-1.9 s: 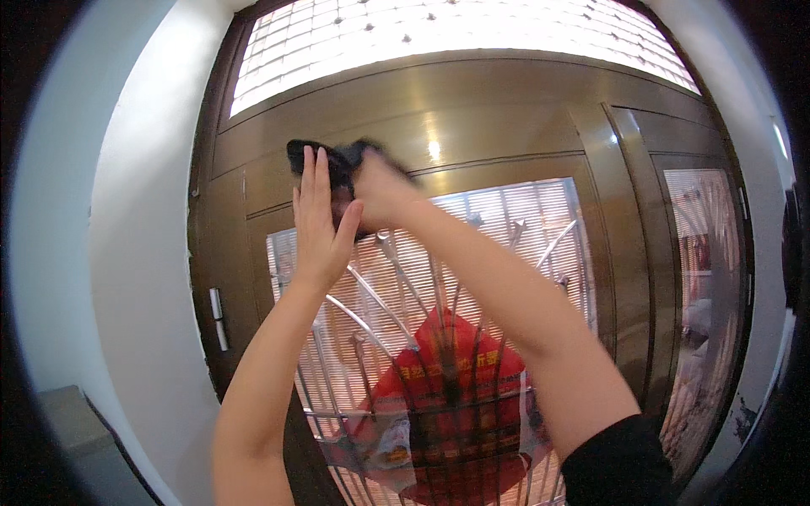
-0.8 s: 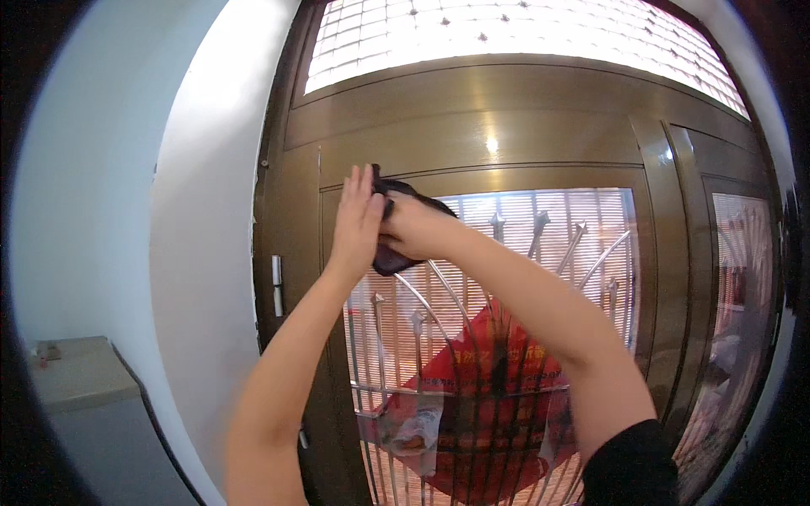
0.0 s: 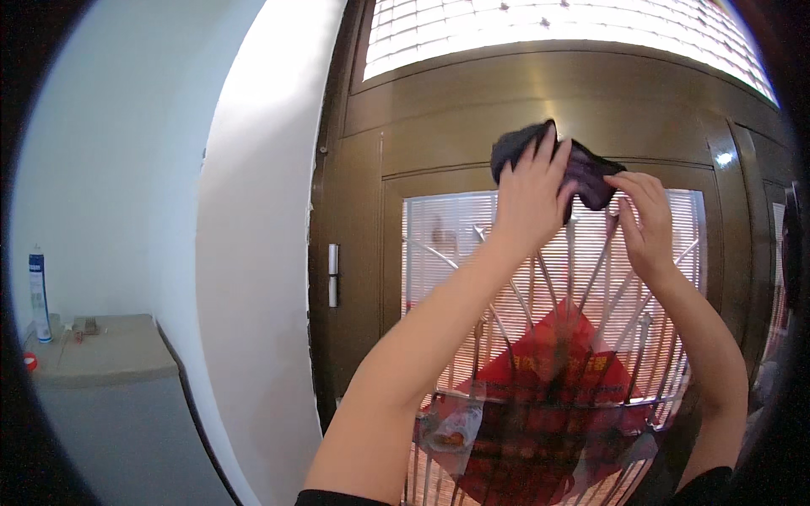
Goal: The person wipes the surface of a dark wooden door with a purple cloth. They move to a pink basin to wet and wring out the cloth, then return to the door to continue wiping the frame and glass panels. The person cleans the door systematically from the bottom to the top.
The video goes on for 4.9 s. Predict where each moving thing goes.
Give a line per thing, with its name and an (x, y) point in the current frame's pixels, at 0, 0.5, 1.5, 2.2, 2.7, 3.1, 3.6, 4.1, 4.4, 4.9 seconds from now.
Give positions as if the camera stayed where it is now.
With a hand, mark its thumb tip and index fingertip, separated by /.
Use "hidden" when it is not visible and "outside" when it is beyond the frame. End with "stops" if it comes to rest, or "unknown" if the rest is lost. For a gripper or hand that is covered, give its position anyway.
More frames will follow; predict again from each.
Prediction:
purple and black cloth: (559, 167) (384, 120) (444, 201) (581, 170) (493, 231) (373, 235) (380, 341) (378, 338) (365, 417) (387, 432)
left hand: (568, 179)/(560, 135) (384, 128)/(371, 106) (460, 216)/(442, 170) (576, 191)/(573, 136) (510, 261)/(498, 210) (399, 249)/(363, 209) (408, 351)/(387, 302) (406, 351)/(381, 311) (394, 423)/(367, 386) (410, 440)/(385, 408)
right hand: (621, 202)/(614, 183) (621, 204)/(613, 191) (611, 208)/(606, 182) (622, 198)/(623, 146) (604, 196)/(604, 158) (597, 196)/(604, 154) (604, 193)/(607, 153) unknown

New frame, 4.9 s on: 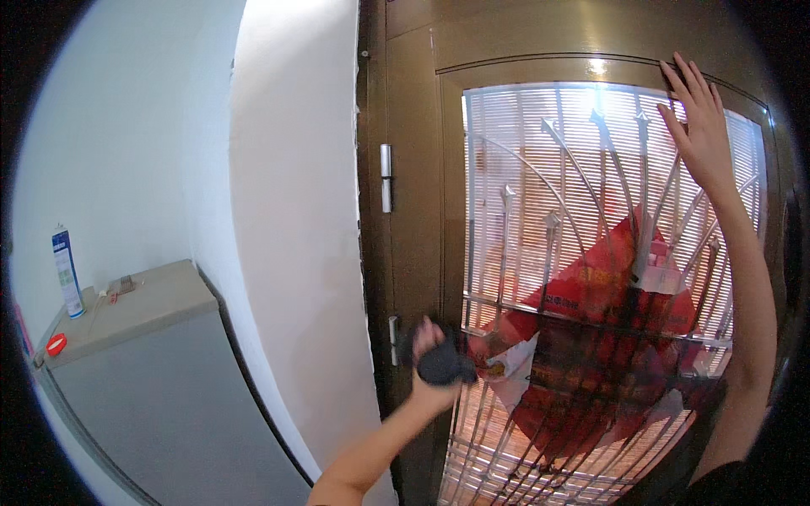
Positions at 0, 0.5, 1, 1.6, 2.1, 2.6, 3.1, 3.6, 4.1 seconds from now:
purple and black cloth: (438, 355) (564, 175) (667, 145) (729, 130) (757, 336) (772, 201) (695, 428) (701, 424) (714, 440)
left hand: (461, 365)/(437, 328) (600, 214)/(579, 150) (675, 177)/(676, 115) (734, 169)/(739, 114) (741, 366)/(767, 339) unknown
right hand: (665, 104)/(666, 64) (675, 111)/(669, 84) (764, 323)/(767, 293) unknown

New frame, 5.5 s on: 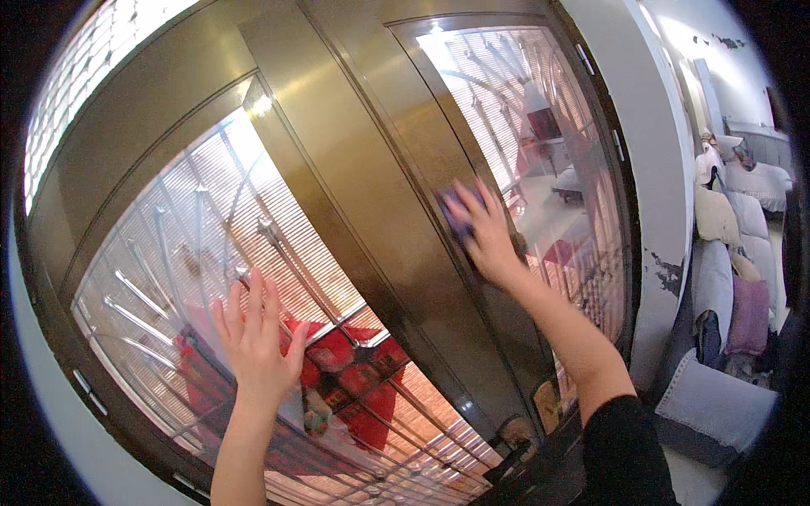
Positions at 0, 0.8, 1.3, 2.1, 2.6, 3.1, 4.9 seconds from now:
purple and black cloth: (461, 218) (397, 273) (358, 294) (328, 428) (240, 355) (293, 448) (383, 501)
left hand: (298, 324)/(268, 281) (285, 338)/(266, 289) (241, 475)/(223, 453) (258, 504)/(221, 487) outside outside outside
right hand: (469, 237)/(450, 202) (398, 302)/(365, 279) (371, 307)/(338, 293) (330, 434)/(314, 427) (237, 366)/(203, 349) (293, 481)/(280, 479) outside

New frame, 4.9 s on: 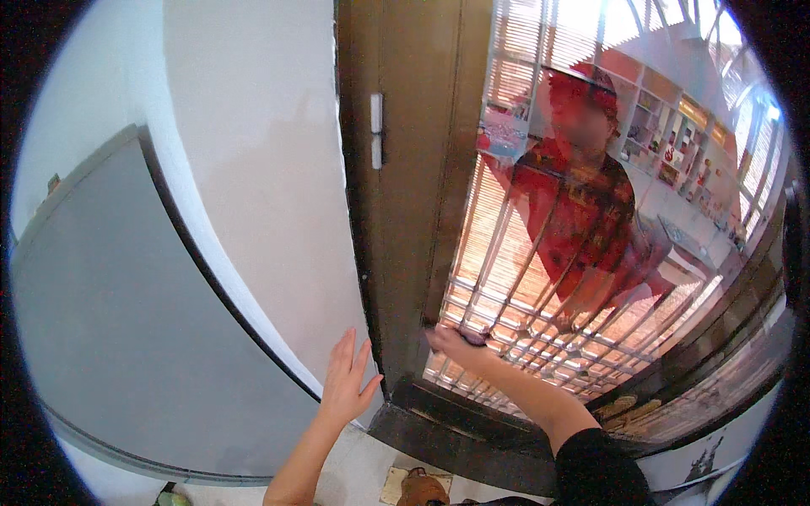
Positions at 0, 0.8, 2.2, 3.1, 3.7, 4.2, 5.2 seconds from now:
purple and black cloth: (458, 336) (513, 381) (635, 385) (632, 373) (604, 371) (605, 380) (595, 395)
left hand: (378, 377)/(366, 340) (409, 449)/(403, 427) (451, 474)/(450, 457) (452, 485)/(454, 470) outside/(416, 497) (399, 500)/(389, 486) (557, 446)/(559, 427)
right hand: (452, 344)/(436, 335) (511, 380)/(493, 380) (637, 390)/(630, 384) (627, 388)/(627, 378) (606, 376)/(601, 368) (601, 380)/(598, 372) (613, 387)/(615, 377)

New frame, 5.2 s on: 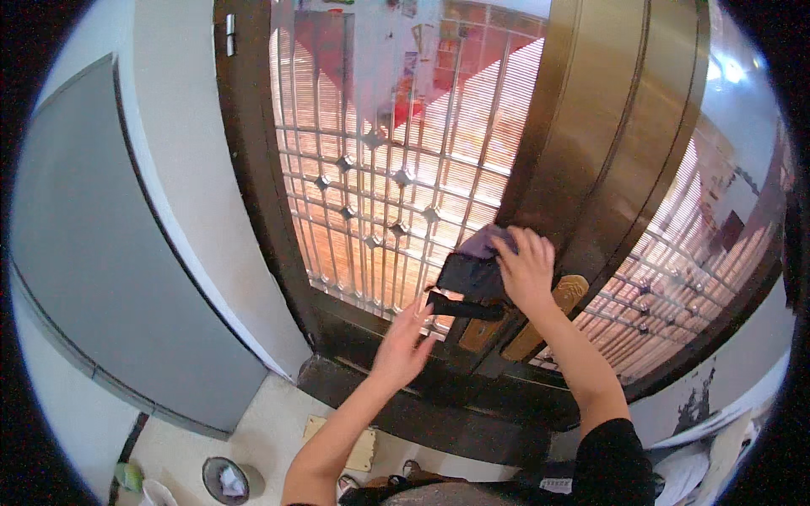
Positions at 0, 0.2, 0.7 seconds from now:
left hand: (435, 337)/(429, 305) (502, 291)/(488, 256) (498, 277)/(480, 269)
right hand: (506, 259)/(499, 237) (519, 267)/(508, 246) (528, 272)/(529, 233)

